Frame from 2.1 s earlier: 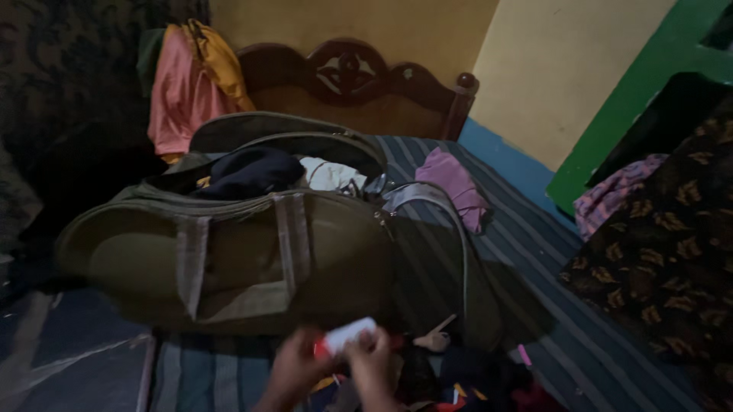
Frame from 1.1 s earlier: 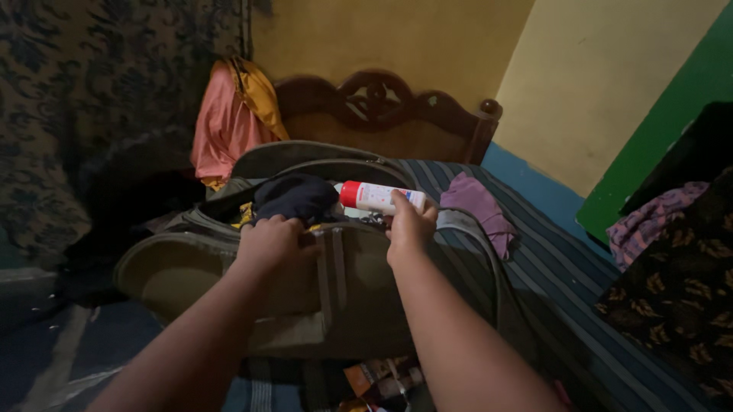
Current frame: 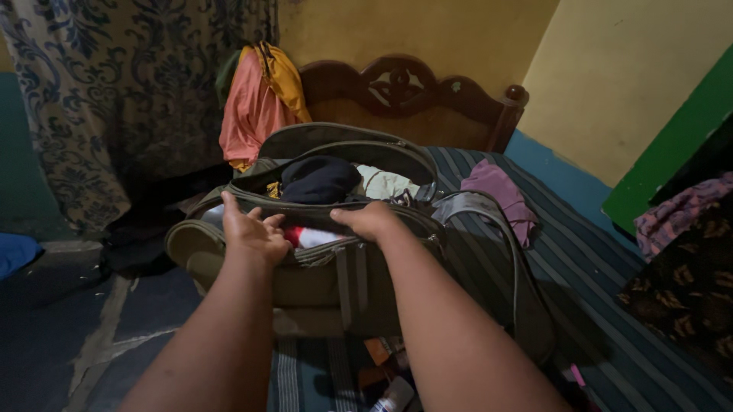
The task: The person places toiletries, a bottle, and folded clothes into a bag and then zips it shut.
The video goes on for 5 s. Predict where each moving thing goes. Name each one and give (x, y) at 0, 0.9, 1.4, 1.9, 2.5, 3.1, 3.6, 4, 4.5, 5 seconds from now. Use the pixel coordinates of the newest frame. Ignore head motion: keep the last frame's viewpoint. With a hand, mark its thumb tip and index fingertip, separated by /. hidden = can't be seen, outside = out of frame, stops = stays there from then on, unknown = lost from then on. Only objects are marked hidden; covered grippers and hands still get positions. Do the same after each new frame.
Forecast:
flat white case: (425, 391) (425, 391) (436, 389) (433, 353) (392, 184) (314, 196) (301, 215) hidden hidden hidden
left hand: (222, 192)/(259, 211) (331, 287)/(364, 279) (397, 403)/(391, 402) (433, 347)/(423, 353) (355, 208)/(341, 188) (294, 233)/(293, 224) (273, 232)/(275, 225) (270, 245)/(275, 236) (269, 249)/(270, 245) (267, 247)/(263, 247)
right hand: (334, 217)/(358, 218) (446, 262)/(435, 265) (419, 403)/(433, 407) (433, 351)/(449, 362) (406, 183)/(438, 180) (340, 178)/(359, 171) (336, 213)/(337, 209) (335, 225)/(334, 218) (331, 219)/(332, 212) (330, 220)/(331, 215)

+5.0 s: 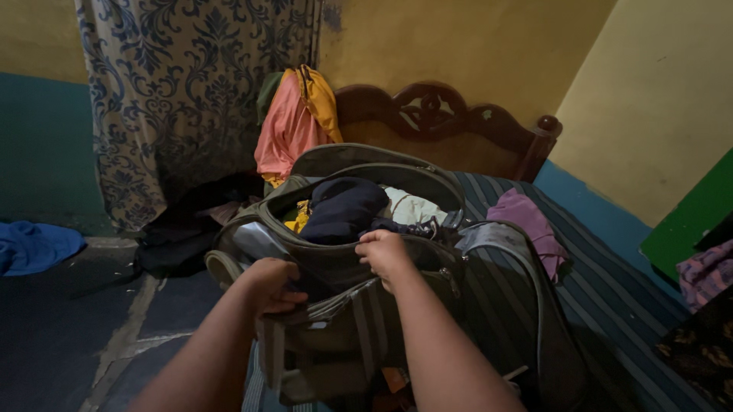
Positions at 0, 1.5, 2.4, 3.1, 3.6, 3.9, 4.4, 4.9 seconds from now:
olive green duffel bag: (344, 286) (346, 270) (346, 270) (349, 259) stops
white lotion bottle with blue cap: hidden (436, 395) (360, 229) hidden hidden hidden hidden hidden
orange tube and red-capped bottle: (396, 382) (396, 382) (396, 382) (396, 382) (396, 382) (396, 382) (436, 387) (442, 395)
slim white pen: (438, 394) (438, 394) (438, 394) (438, 394) (438, 394) (438, 394) (434, 392) (437, 348)
left hand: (295, 272)/(290, 271) outside/(411, 395) (331, 237)/(330, 222) (354, 217)/(355, 210) (448, 355)/(440, 338) (438, 395)/(431, 378) (427, 405)/(426, 390) outside
right hand: (357, 249)/(358, 243) (437, 386)/(431, 389) (381, 221)/(392, 212) (430, 220)/(424, 218) (473, 311)/(466, 308) (476, 351)/(470, 351) (446, 389)/(444, 395) (437, 401)/(430, 401)

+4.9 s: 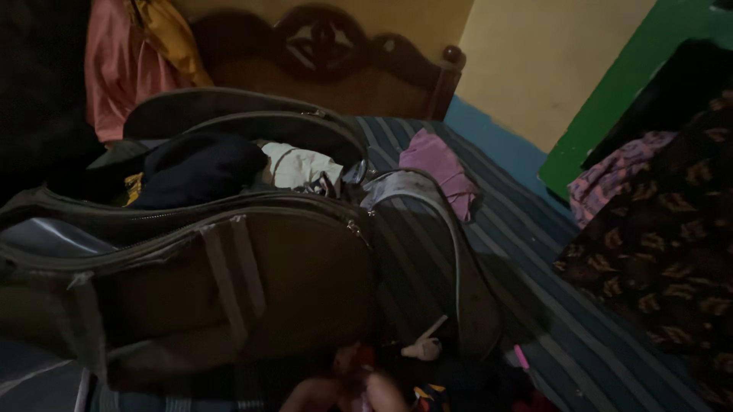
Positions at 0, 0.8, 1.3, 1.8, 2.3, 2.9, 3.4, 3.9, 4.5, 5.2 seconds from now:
orange tube and red-capped bottle: (357, 366) (333, 231) (214, 126) (232, 119) (154, 180) hidden hidden hidden hidden hidden
slim white pen: (333, 327) (296, 191) (117, 34) (191, 168) (189, 256) hidden hidden hidden hidden hidden
white marker with blue cap: (431, 331) (431, 331) (431, 331) (431, 331) (431, 331) (431, 331) (431, 331) (431, 331) (433, 328) (429, 304)
left hand: outside/(339, 396) (288, 281)/(303, 254) (122, 192)/(136, 151) (181, 184)/(185, 195) (131, 277)/(169, 270) (138, 199)/(143, 193) (203, 177)/(213, 179) (370, 268)/(370, 255) (365, 346)/(370, 341) (365, 351)/(365, 336)
right hand: (354, 372)/(348, 373) (323, 224)/(311, 218) (150, 100)/(173, 90) (181, 121)/(208, 88) (146, 185)/(146, 156) (321, 175)/(330, 173) (424, 208)/(422, 213) (447, 275)/(442, 274) (414, 350)/(417, 335) (425, 300)/(428, 300)

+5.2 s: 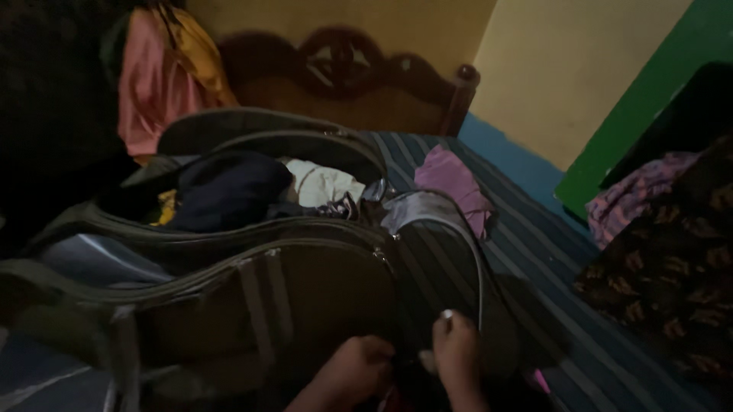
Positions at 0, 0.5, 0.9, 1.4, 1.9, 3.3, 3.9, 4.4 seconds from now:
white marker with blue cap: (447, 323) (306, 217) (185, 131) (174, 141) (147, 160) (38, 245) hidden hidden
left hand: (384, 370)/(384, 353) (347, 206)/(355, 189) (167, 114)/(226, 117) (95, 113)/(186, 120) (48, 133)/(135, 133) (21, 207)/(94, 191) outside/(77, 134) outside/(66, 26)
right hand: (441, 318)/(444, 318) (417, 194)/(408, 187) (375, 274)/(374, 273) (376, 321)/(378, 321) (382, 325)/(383, 325) (166, 207)/(163, 208) (186, 101)/(180, 116) outside

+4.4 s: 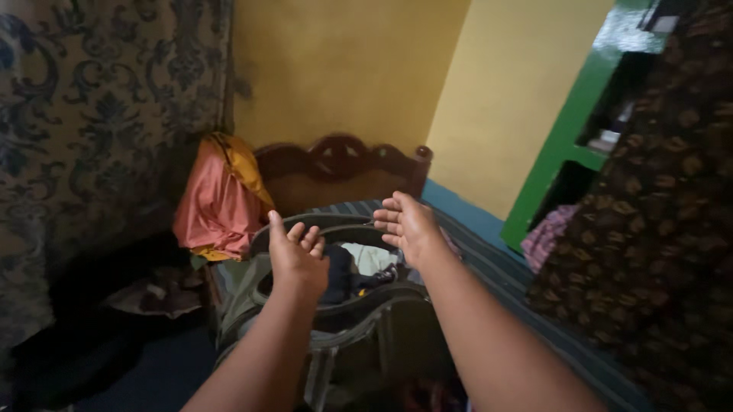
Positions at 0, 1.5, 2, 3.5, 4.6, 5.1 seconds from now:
navy, yellow and red striped shirt: hidden outside (497, 367) (431, 164) (394, 163) (375, 181)
left hand: (271, 216)/(304, 224) outside (476, 292)/(484, 301) (444, 83)/(419, 94) (426, 95)/(418, 99) (433, 55)/(430, 68)
right hand: (397, 194)/(383, 204) outside (501, 365)/(501, 339) (456, 96)/(477, 74) (488, 61)/(518, 47) (419, 85)/(422, 43)

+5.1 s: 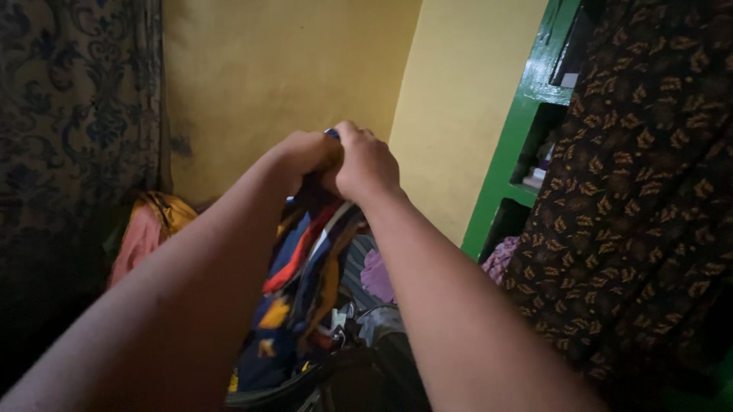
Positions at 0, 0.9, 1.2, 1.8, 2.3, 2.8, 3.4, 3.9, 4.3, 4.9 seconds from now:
navy, yellow and red striped shirt: (304, 263) (313, 224) (307, 231) (293, 231) (290, 216) (311, 218) (314, 222) (310, 210) (331, 190) (294, 249)
left hand: (348, 144)/(349, 151) (262, 190)/(304, 198) (252, 196)/(292, 193) (246, 195)/(271, 194) (279, 176)/(290, 187) (270, 185)/(291, 189) (266, 187)/(300, 189) (255, 189)/(286, 180) (271, 167)/(306, 154) (254, 227)/(275, 233)
right hand: (337, 171)/(337, 134) (363, 181)/(327, 176) (345, 181)/(319, 184) (347, 209)/(348, 192) (288, 226)/(328, 195) (341, 209)/(341, 208) (357, 215)/(337, 198) (368, 257)/(323, 278) (415, 157)/(358, 155) (334, 228)/(326, 228)

